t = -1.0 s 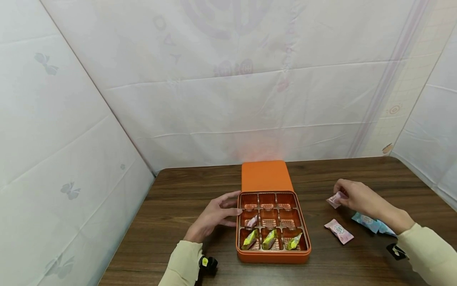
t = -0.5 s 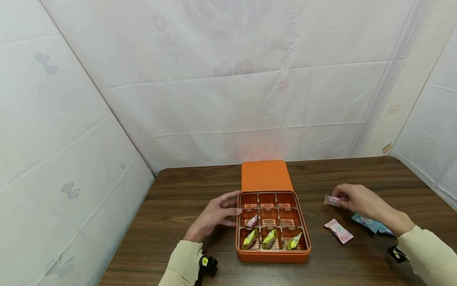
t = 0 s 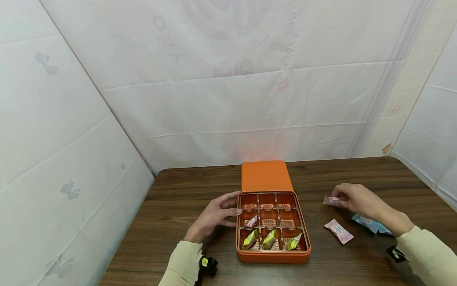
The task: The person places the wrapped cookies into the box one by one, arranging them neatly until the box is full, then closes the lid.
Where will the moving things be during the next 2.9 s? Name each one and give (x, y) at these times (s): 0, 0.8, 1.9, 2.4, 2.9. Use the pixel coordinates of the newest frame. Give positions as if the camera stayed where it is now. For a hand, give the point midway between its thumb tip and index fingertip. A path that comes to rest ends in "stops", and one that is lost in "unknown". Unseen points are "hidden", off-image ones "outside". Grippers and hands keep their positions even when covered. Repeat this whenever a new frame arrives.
pink wrapped cookie: (333, 201) (330, 198) (317, 194) (308, 191) (300, 191)
right hand: (329, 203) (327, 200) (313, 196) (303, 194) (295, 194)

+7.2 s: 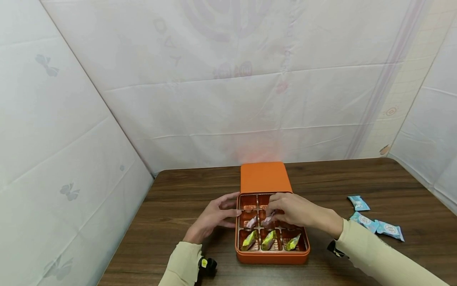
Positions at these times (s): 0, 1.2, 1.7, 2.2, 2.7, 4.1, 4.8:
pink wrapped cookie: (337, 233) (337, 233) (337, 233) (337, 233) (337, 233) (335, 228) (332, 224)
right hand: (264, 221) (272, 215) (280, 212) (292, 214) (303, 217) (324, 228) (325, 225)

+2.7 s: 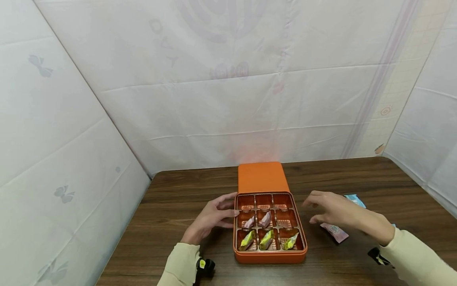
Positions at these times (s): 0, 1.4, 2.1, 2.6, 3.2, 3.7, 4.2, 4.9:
pink wrapped cookie: (334, 231) (332, 227) (329, 223) (325, 216) (319, 209) (313, 204) (306, 200) (297, 204)
right hand: (300, 217) (321, 227) (322, 224) (318, 217) (313, 210) (310, 205) (304, 202) (294, 205)

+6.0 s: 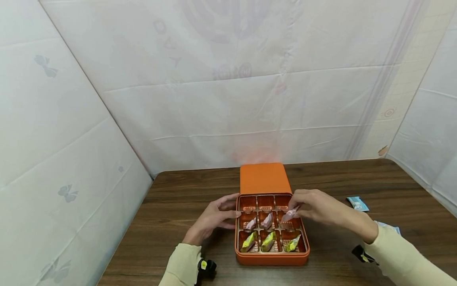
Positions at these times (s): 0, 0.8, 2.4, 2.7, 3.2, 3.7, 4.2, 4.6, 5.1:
right hand: (286, 215) (285, 220) (287, 214) (290, 211) (300, 204) (310, 198) (316, 196) (322, 194) (332, 194)

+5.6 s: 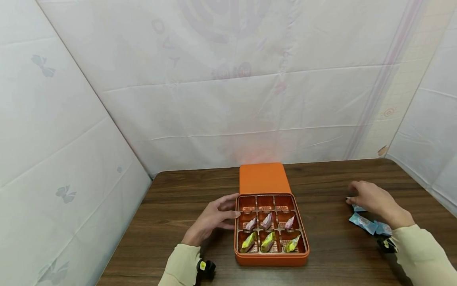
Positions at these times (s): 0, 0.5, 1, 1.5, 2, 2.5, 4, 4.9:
blue wrapped cookie: (358, 207) (357, 203) (357, 202) (356, 196) (354, 193) (352, 193) (331, 187) (317, 185)
right hand: (345, 198) (348, 200) (351, 201) (354, 196) (352, 193) (348, 193) (325, 188) (310, 187)

